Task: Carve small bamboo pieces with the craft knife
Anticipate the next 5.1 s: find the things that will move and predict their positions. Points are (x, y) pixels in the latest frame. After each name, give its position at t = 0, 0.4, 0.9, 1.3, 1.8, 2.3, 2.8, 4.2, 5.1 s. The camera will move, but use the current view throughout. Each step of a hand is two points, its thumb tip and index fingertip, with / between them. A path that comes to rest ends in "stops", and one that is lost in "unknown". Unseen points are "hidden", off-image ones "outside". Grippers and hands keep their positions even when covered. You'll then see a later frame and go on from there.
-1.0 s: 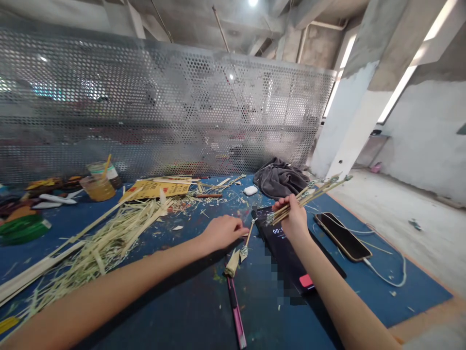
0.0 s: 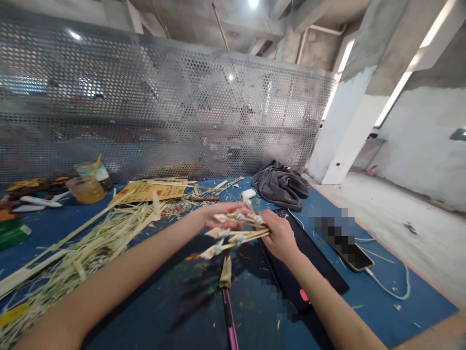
bundle of thin bamboo sticks tied with string: (240, 231) (301, 200) (286, 207) (296, 204) (300, 200) (285, 218) (275, 236) (281, 231) (279, 234)
left hand: (241, 203)/(238, 208) (231, 184)/(227, 180) (269, 224)/(265, 230) (239, 180)/(236, 177) (247, 177)/(243, 174) (233, 228)/(231, 225) (194, 279)/(198, 279) (194, 276)/(200, 276) (217, 202)/(216, 199)
right hand: (257, 227)/(255, 226) (283, 195)/(276, 212) (272, 202)/(270, 214) (282, 195)/(280, 210) (284, 195)/(282, 203) (266, 215)/(263, 227) (255, 233)/(259, 234) (259, 236)/(273, 247) (259, 234)/(274, 254)

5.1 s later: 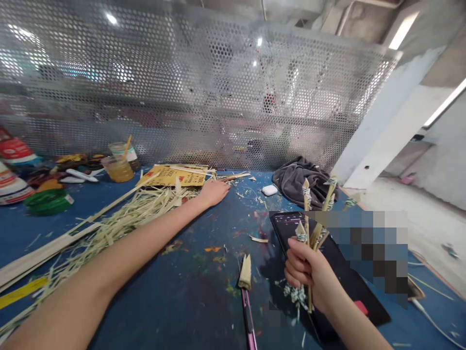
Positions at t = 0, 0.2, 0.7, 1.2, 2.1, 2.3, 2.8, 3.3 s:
bundle of thin bamboo sticks tied with string: (313, 241) (323, 242) (333, 238) (339, 232) (407, 234) (397, 237) (356, 241) (335, 248)
white earbud case: (269, 190) (269, 190) (269, 190) (277, 187) (290, 203) stops
left hand: (236, 193)/(235, 190) (261, 228)/(268, 215) (238, 200)/(244, 192) (281, 190)/(280, 184) (266, 200)/(270, 193) (238, 187)/(244, 181) (177, 252)/(174, 226) (179, 263)/(196, 255)
right hand: (289, 238)/(304, 261) (299, 239)/(312, 261) (309, 233)/(322, 256) (314, 222)/(325, 245) (376, 215)/(395, 241) (365, 216)/(385, 241) (333, 226)/(351, 247) (314, 236)/(332, 254)

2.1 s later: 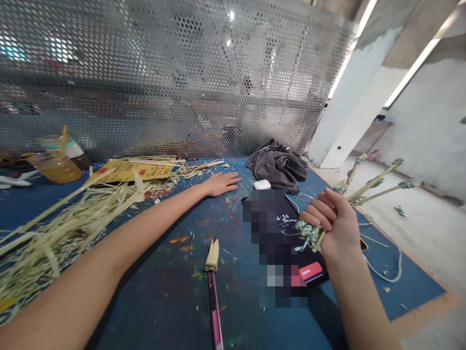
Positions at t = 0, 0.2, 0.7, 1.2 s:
bundle of thin bamboo sticks tied with string: (345, 202) (338, 206) (307, 215) (291, 224)
left hand: (237, 188)/(242, 180) (207, 178)/(214, 172) (134, 255)/(132, 228) (134, 265)/(157, 253)
right hand: (323, 189)/(336, 210) (315, 191)/(329, 212) (287, 204)/(303, 221) (272, 217)/(289, 231)

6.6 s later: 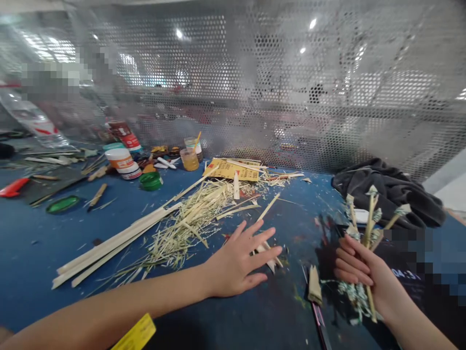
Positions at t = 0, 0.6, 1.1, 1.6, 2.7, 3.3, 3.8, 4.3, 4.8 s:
bundle of thin bamboo sticks tied with string: (366, 248) (358, 250) (358, 247) (360, 252) (355, 247) stops
flat yellow packet with black back: (233, 171) (233, 171) (233, 171) (233, 171) (233, 171) (233, 171) (233, 171) (237, 156) (229, 150)
pile of bamboo shavings: (197, 214) (208, 209) (209, 207) (214, 207) (223, 197) (234, 199) (247, 199) (277, 194) (277, 194)
left hand: (260, 277)/(278, 254) (213, 240)/(223, 231) (219, 238)/(225, 225) (219, 208)/(227, 202) (225, 184)/(224, 180) (250, 181)/(250, 176) (255, 185)/(250, 181) (239, 154)/(241, 157) (240, 151)/(242, 152)
right hand: (343, 235)/(354, 256) (339, 239)/(351, 260) (339, 240)/(351, 262) (337, 239)/(352, 258) (333, 238)/(341, 257) stops

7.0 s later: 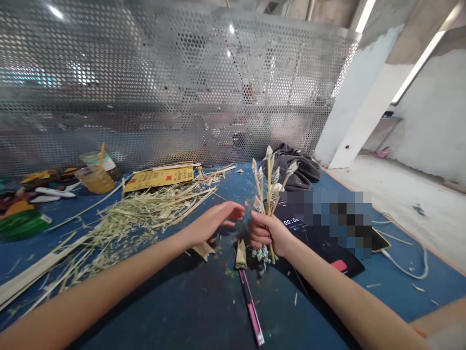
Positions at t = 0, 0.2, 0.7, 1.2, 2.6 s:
bundle of thin bamboo sticks tied with string: (267, 206) (275, 184) (277, 138) hidden (229, 198)
left hand: (234, 205)/(245, 214) (236, 297)/(249, 268) (222, 212)/(231, 210) (199, 192)/(201, 188) (199, 196)/(189, 207)
right hand: (250, 210)/(265, 228) (254, 182)/(271, 199) (259, 153)/(273, 159) unknown

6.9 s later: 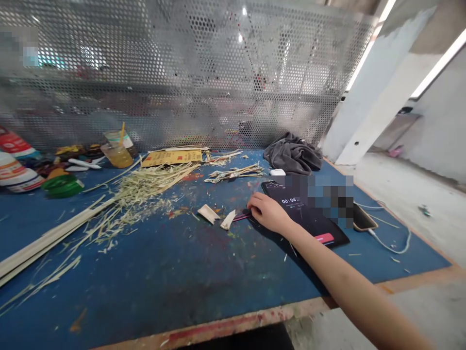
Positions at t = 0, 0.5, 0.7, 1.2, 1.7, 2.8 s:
pink and black craft knife: (244, 215) (245, 217) (244, 217) (251, 216) (243, 208) (260, 196)
small pointed bamboo piece: (228, 220) (228, 220) (228, 220) (230, 221) (221, 212) (231, 256)
wide notched bamboo piece: (208, 214) (208, 214) (208, 214) (199, 205) (189, 195) (185, 198)
right hand: (255, 208)/(248, 212) (253, 209)/(247, 212) (252, 210)/(247, 213) (265, 208)/(259, 202) (263, 217)/(256, 216) (253, 200)/(255, 220)

